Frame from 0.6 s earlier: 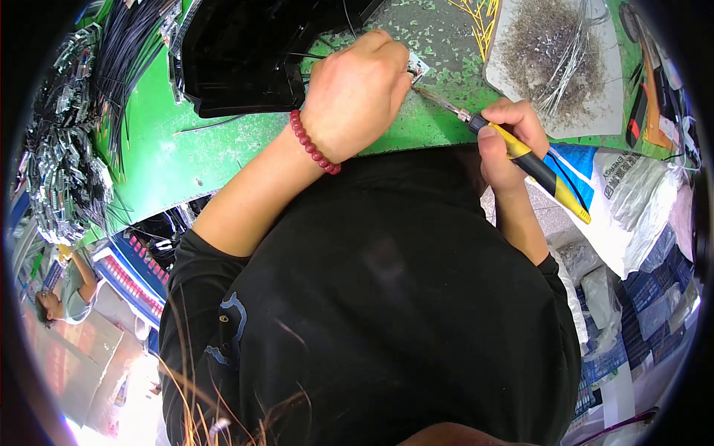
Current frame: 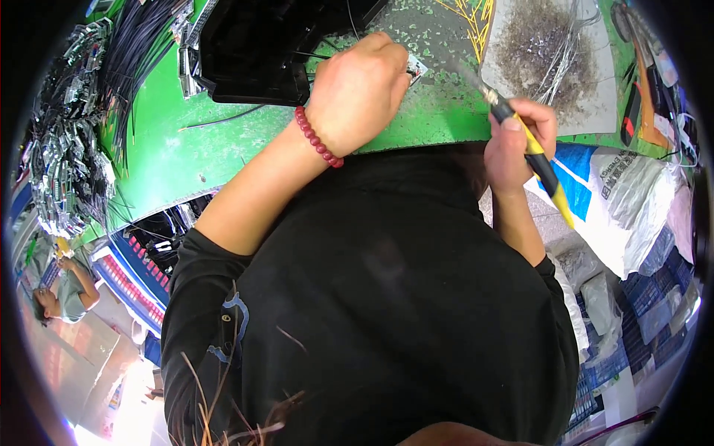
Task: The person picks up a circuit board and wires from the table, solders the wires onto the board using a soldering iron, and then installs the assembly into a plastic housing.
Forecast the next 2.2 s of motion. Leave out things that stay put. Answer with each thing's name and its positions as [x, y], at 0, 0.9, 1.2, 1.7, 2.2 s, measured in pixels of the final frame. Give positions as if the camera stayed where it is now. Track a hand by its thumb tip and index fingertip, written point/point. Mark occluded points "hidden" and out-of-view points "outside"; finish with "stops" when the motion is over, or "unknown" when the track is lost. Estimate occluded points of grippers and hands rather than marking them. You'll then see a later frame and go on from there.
yellow and black soldering iron: [524, 143] [449, 50] outside [579, 68] [490, 73]
black plastic housing: [277, 40] [277, 40] outside outside outside
small circuit board with yellow and black wires: [415, 69] [346, 16] outside outside hidden
left hand: [402, 74]/[394, 72] [324, 38]/outside [262, 33]/outside outside outside
right hand: [508, 115]/[514, 102] [369, 16]/outside unknown

